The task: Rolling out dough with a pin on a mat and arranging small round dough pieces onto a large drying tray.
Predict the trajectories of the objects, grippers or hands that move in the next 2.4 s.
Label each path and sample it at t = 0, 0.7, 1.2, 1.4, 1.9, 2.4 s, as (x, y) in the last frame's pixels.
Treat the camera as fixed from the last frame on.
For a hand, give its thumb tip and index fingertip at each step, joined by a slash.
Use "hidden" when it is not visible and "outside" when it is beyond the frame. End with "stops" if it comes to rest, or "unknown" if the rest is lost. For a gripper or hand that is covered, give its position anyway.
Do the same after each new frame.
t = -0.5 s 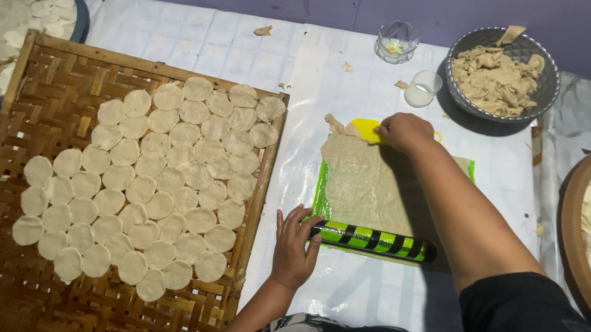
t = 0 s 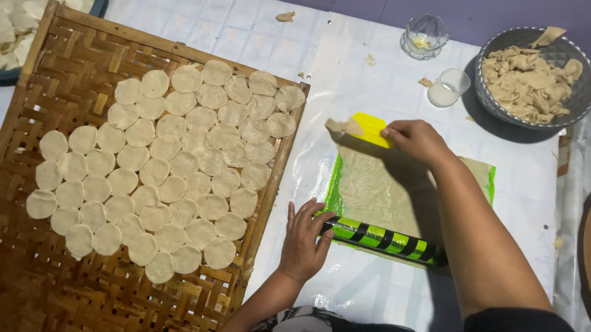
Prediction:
green and black striped rolling pin: (380, 239) (377, 236) (377, 153) (375, 151) (380, 173) (390, 223)
yellow plastic spatula: (388, 136) (442, 204) (454, 215) (459, 220) stops
left hand: (332, 229)/(334, 215) (342, 242)/(345, 212) (350, 157)/(360, 131) (360, 135)/(349, 134) (347, 160)/(337, 135) (347, 219)/(339, 185)
right hand: (386, 134)/(386, 135) (440, 219)/(444, 198) (393, 177)/(400, 150) (387, 167)/(388, 141) (379, 175)/(382, 150) (406, 243)/(395, 209)

